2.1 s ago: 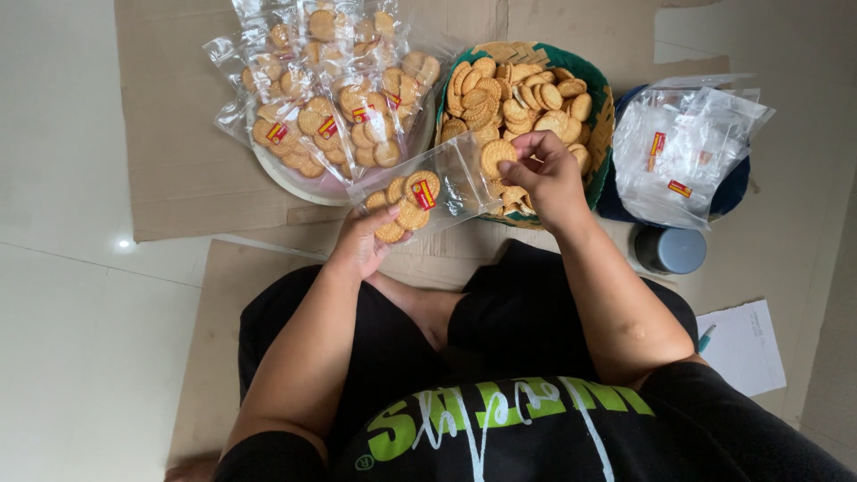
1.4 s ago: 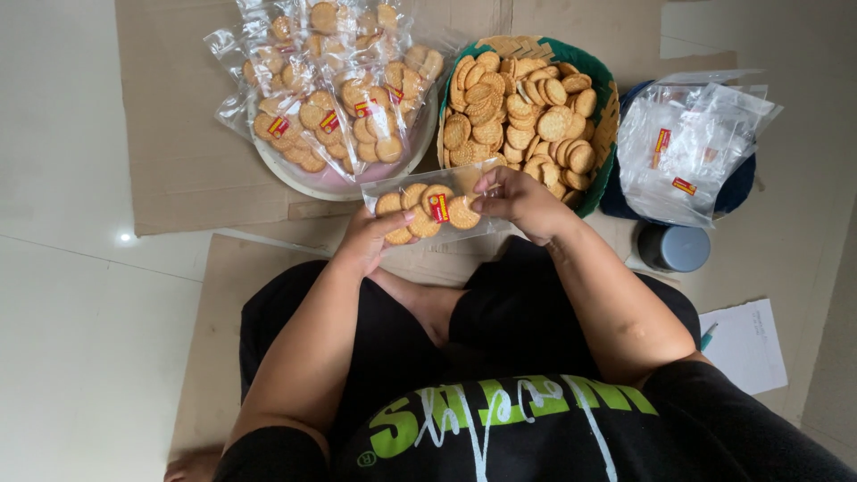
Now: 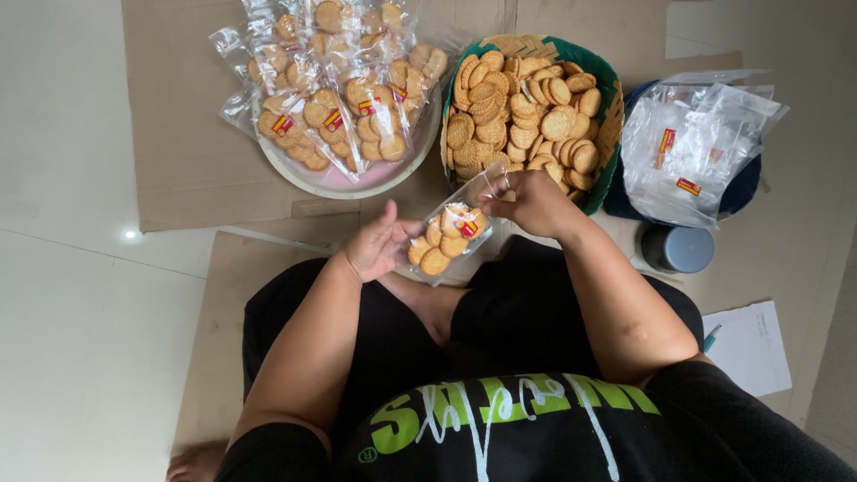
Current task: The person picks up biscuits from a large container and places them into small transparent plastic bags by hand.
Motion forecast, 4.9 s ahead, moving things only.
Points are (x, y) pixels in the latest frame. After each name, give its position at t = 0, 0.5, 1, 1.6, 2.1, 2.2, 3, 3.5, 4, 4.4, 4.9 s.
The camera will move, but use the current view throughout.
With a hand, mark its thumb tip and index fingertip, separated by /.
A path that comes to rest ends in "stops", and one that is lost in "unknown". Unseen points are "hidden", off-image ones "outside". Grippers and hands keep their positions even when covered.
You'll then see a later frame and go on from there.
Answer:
clear plastic bag of biscuits: (453, 230) (444, 222) (421, 204) (420, 205) (416, 204) (420, 205) (444, 231) (445, 240) (447, 246) stops
round golden biscuit: hidden hidden hidden hidden hidden hidden (481, 173) (464, 211) (464, 225) (450, 229) (437, 231)
left hand: (390, 195)/(442, 228) (441, 239)/(442, 221) (419, 213)/(422, 203) (418, 212)/(420, 202) (422, 215)/(418, 196) (427, 219)/(422, 196) (445, 249)/(444, 224) (446, 258)/(446, 234) (447, 264)/(448, 243) (448, 261)/(451, 237) (450, 249)/(449, 246)
right hand: (483, 213)/(482, 203) (515, 161)/(511, 148) (533, 166)/(536, 160) (540, 174)/(539, 165) (542, 166)/(545, 170) (543, 165)/(549, 169) (492, 173)/(498, 158) (477, 211)/(477, 200) (477, 232)/(472, 222) (466, 235)/(458, 217) (458, 232)/(450, 206)

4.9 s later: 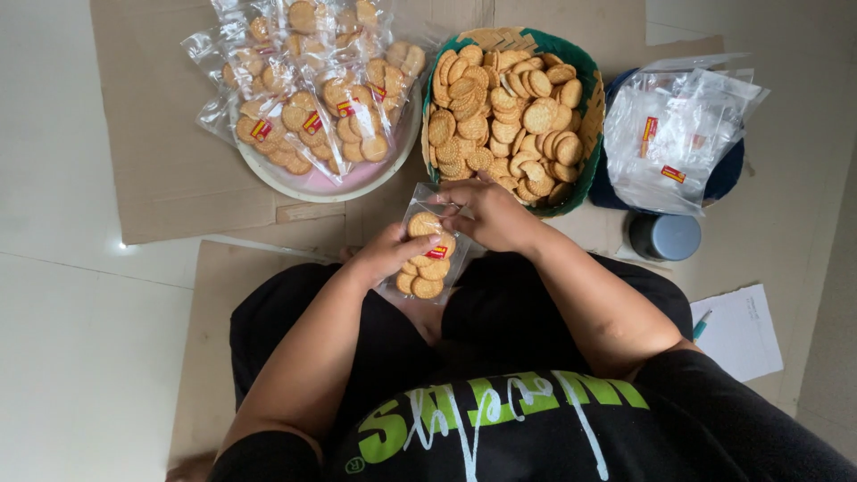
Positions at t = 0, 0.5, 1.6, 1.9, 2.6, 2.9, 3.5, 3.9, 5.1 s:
clear plastic bag of biscuits: (430, 246) (407, 226) (414, 232) (418, 238) (422, 244) (419, 241) (417, 234) (402, 222) (405, 225)
round golden biscuit: (424, 228) (395, 206) (405, 212) (412, 220) (419, 228) (411, 224) (408, 215) (389, 203) (392, 205)
golden biscuit: hidden hidden (482, 153) (482, 157) (453, 194) (495, 177) hidden hidden hidden
left hand: (438, 246)/(438, 243) (409, 220)/(409, 212) (426, 232)/(418, 219) (432, 244)/(424, 230) (432, 250)/(428, 231) (428, 246)/(425, 229) (426, 237)/(421, 220) (411, 217)/(404, 204) (413, 222)/(404, 211)
right hand: (444, 228)/(435, 202) (531, 160)/(534, 160) (488, 164)/(486, 128) (480, 163)/(494, 139) (448, 201)/(454, 181) (493, 183)/(497, 168) (513, 183)/(508, 173) (521, 183)/(521, 185) (479, 159)/(476, 135)

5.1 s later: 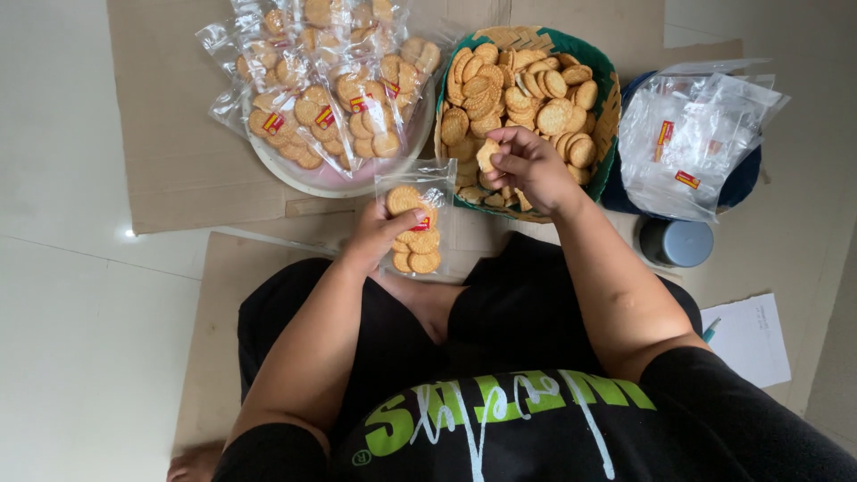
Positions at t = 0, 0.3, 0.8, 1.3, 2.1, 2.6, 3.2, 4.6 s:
clear plastic bag of biscuits: (416, 221) (422, 227) (430, 232) (430, 238) (431, 240) (430, 243) (435, 237) (463, 233)
round golden biscuit: (404, 201) (413, 207) (423, 215) (429, 222) (431, 223) (433, 227) (434, 218) hidden
pale golden biscuit piece: (489, 155) (488, 157) (493, 157) (458, 192) (461, 213) (458, 231) (456, 228) hidden
left hand: (425, 218)/(416, 207) (436, 228)/(427, 213) (441, 239)/(431, 223) (443, 246)/(437, 225) (442, 248)/(436, 227) (442, 253)/(440, 226) (445, 239)/(444, 214) (453, 202)/(450, 204)
right hand: (493, 158)/(491, 134) (493, 162)/(495, 145) (489, 164)/(488, 136) (458, 203)/(460, 184) (458, 229)/(464, 209) (465, 232)/(464, 224) (460, 218)/(459, 210) (460, 202)/(463, 197)

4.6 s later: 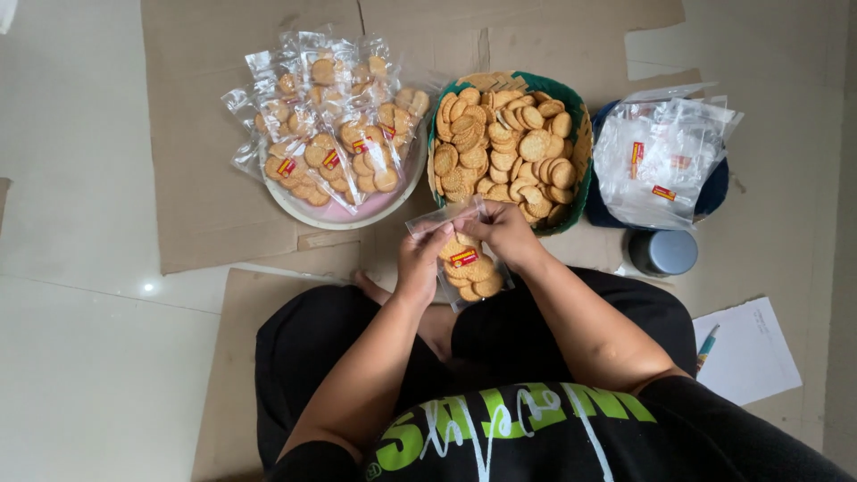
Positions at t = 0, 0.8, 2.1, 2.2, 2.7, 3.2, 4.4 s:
right hand: (458, 228)/(461, 223) (471, 220)/(469, 225) (456, 223)/(469, 228) (465, 218)/(471, 227) (468, 216)/(479, 222) (470, 209)/(473, 216) (457, 228)/(466, 229)

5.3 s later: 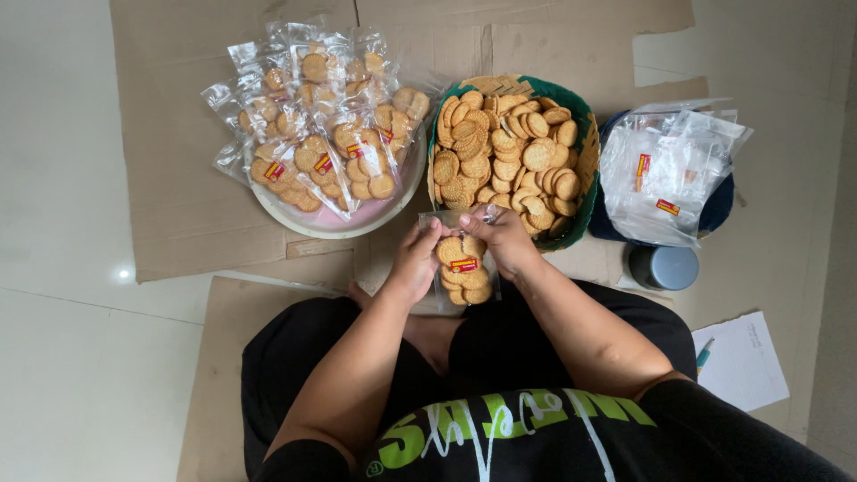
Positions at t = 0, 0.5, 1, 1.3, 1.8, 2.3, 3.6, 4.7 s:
clear plastic bag of biscuits: (463, 262) (462, 261) (460, 257) (460, 255) (460, 256) (465, 257) (315, 192) (334, 172)
clear plastic bag with red label: (648, 170) (648, 170) (648, 170) (648, 170) (648, 170) (648, 170) (648, 170) (606, 120)
left hand: (436, 220)/(446, 233) (421, 213)/(433, 232) (417, 212)/(430, 230) (425, 213)/(436, 229) (435, 214)/(441, 226) (445, 230)/(442, 230) (273, 194)/(268, 189) (445, 237)/(433, 203)
right hand: (454, 219)/(467, 230) (474, 195)/(482, 227) (460, 209)/(455, 222) (465, 207)/(460, 221) (472, 202)/(466, 218) (444, 225)/(457, 227) (477, 213)/(479, 213) (589, 129)/(604, 117)

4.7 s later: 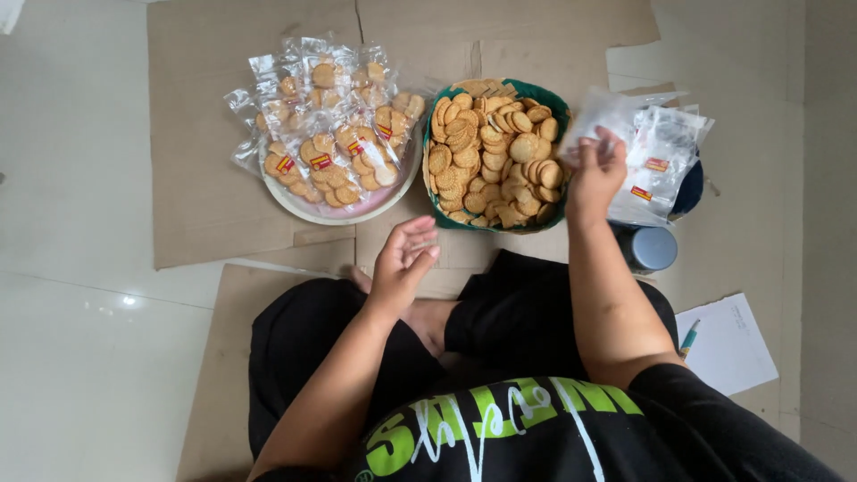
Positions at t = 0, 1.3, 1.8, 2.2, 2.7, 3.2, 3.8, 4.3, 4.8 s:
clear plastic bag with red label: (599, 131) (425, 294) (422, 295) (434, 288) (421, 282) (428, 287) (441, 295) (456, 276) (450, 254)
round golden biscuit: hidden hidden hidden hidden hidden (502, 190) (460, 280) (455, 262) (447, 239)
left hand: (441, 250)/(429, 217) (411, 236)/(445, 214) (441, 273)/(452, 229) (439, 254)/(457, 239) (408, 237)/(452, 232) (419, 240)/(467, 238) (440, 241)/(474, 258) (466, 286)/(460, 268) (452, 252)/(449, 257)
right hand: (585, 139)/(600, 126) (443, 257)/(445, 238) (456, 282)/(467, 271) (479, 232)/(486, 217) (566, 199)/(575, 185) (509, 191)/(523, 172) (474, 280)/(470, 266) (480, 248)/(480, 243) (532, 184)/(559, 158)

